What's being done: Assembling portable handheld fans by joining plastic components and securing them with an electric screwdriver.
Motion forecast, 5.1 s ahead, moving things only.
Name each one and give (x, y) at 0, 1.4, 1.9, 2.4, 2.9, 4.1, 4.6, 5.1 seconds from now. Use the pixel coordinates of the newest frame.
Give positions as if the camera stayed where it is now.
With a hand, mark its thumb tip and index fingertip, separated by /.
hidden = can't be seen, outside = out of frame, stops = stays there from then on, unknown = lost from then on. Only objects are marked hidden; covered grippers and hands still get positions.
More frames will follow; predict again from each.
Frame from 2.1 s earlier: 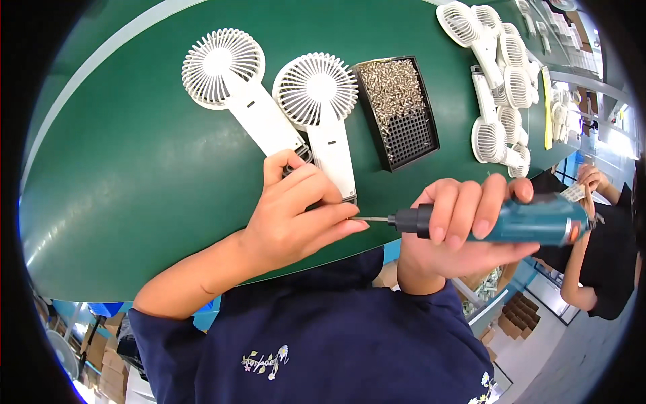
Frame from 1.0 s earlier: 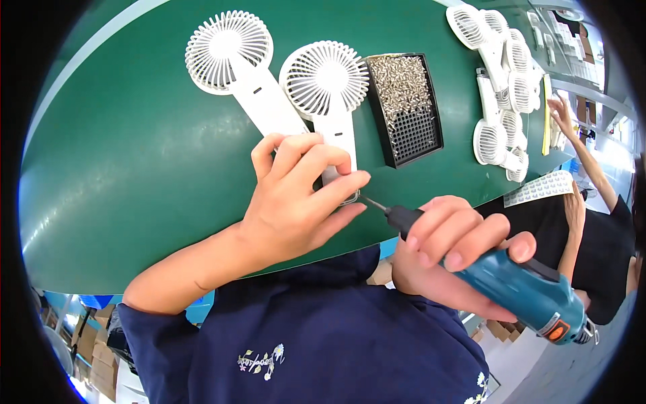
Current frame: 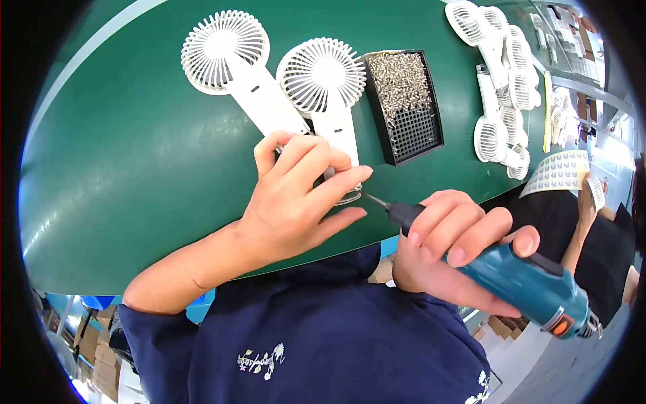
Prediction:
teal electric screwdriver: (497, 269) (512, 213) (514, 233) (512, 223) (506, 248) (522, 230) (519, 212) (520, 248)
white handheld fan: (248, 84) (248, 84) (248, 84) (248, 84) (248, 84) (248, 84) (262, 103) (268, 128)
left hand: (344, 208)/(359, 177) (342, 196)/(358, 171) (349, 201)/(356, 190) (352, 211)/(348, 203) (357, 224)/(366, 193) (319, 204)/(327, 129) (317, 209)/(320, 132) (356, 213)/(364, 196)
right hand: (520, 321)/(536, 244) (533, 265)/(547, 173) (554, 272)/(558, 196) (554, 258)/(548, 179) (543, 290)/(555, 216) (537, 290)/(556, 204) (533, 265)/(541, 170) (555, 290)/(568, 215)

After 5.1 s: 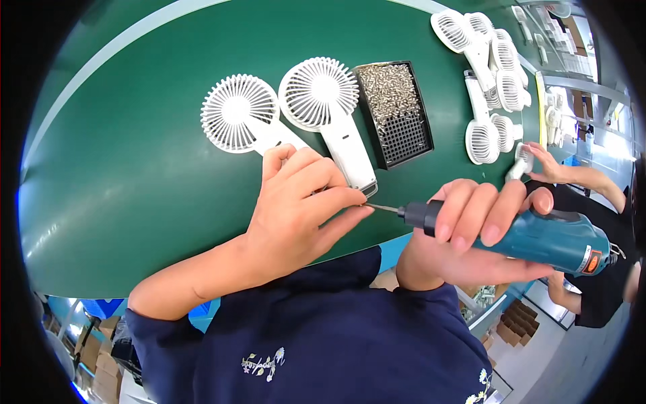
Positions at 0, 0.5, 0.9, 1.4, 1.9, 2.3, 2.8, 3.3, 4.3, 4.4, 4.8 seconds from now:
teal electric screwdriver: (510, 234) (485, 274) (470, 257) (473, 249) (511, 205) (506, 228) (488, 241) (466, 286) (516, 248) (512, 238) (488, 239)
white handheld fan: (270, 135) (269, 136) (269, 135) (270, 133) (269, 139) (266, 142) (272, 137) (270, 137) (278, 141) (271, 149) (289, 188)
left hand: (352, 213)/(358, 195) (333, 228)/(341, 203) (305, 200)/(309, 148) (308, 200)/(310, 149) (308, 196)/(309, 147) (307, 196)/(308, 152) (333, 223)/(327, 214) (317, 206)/(324, 167) (274, 177)/(296, 145) (275, 181)/(296, 156) (303, 213)/(321, 183)
right hand: (551, 275)/(553, 195) (511, 301)/(498, 260) (494, 323)/(487, 216) (492, 309)/(468, 196) (535, 250)/(528, 161) (525, 280)/(533, 183) (537, 283)/(520, 199) (487, 339)/(476, 260) (539, 290)/(548, 223) (533, 274)/(533, 212) (498, 260)/(488, 217)

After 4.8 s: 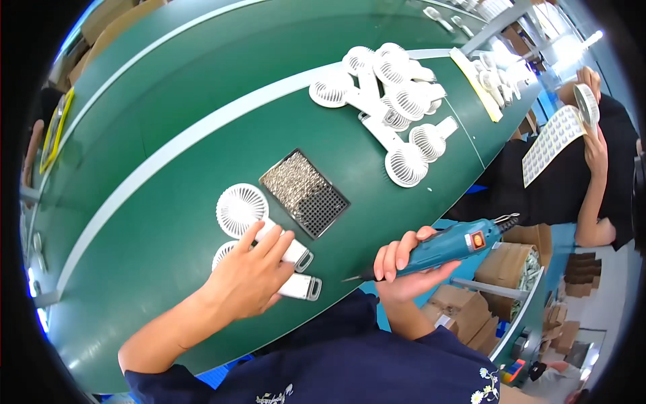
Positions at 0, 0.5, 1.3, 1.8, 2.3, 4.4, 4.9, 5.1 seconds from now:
teal electric screwdriver: (436, 250) (420, 231) (411, 244) (416, 225) hidden hidden hidden hidden
white handheld fan: (264, 277) (247, 277) hidden hidden hidden hidden hidden hidden
white handheld fan: (260, 226) (245, 230) (468, 99) (467, 78) hidden hidden hidden hidden
left hand: (276, 291)/(279, 267) (260, 299)/(260, 268) (465, 126)/(472, 119) (454, 125)/(463, 106) (383, 390)/(405, 367) (323, 375)/(356, 359) (316, 392)/(350, 374) (317, 394)/(349, 375)
right hand: (463, 261)/(422, 233) (434, 236)/(408, 220) (424, 255)/(398, 231) (425, 226)/(396, 206) (430, 199)/(389, 189) unknown

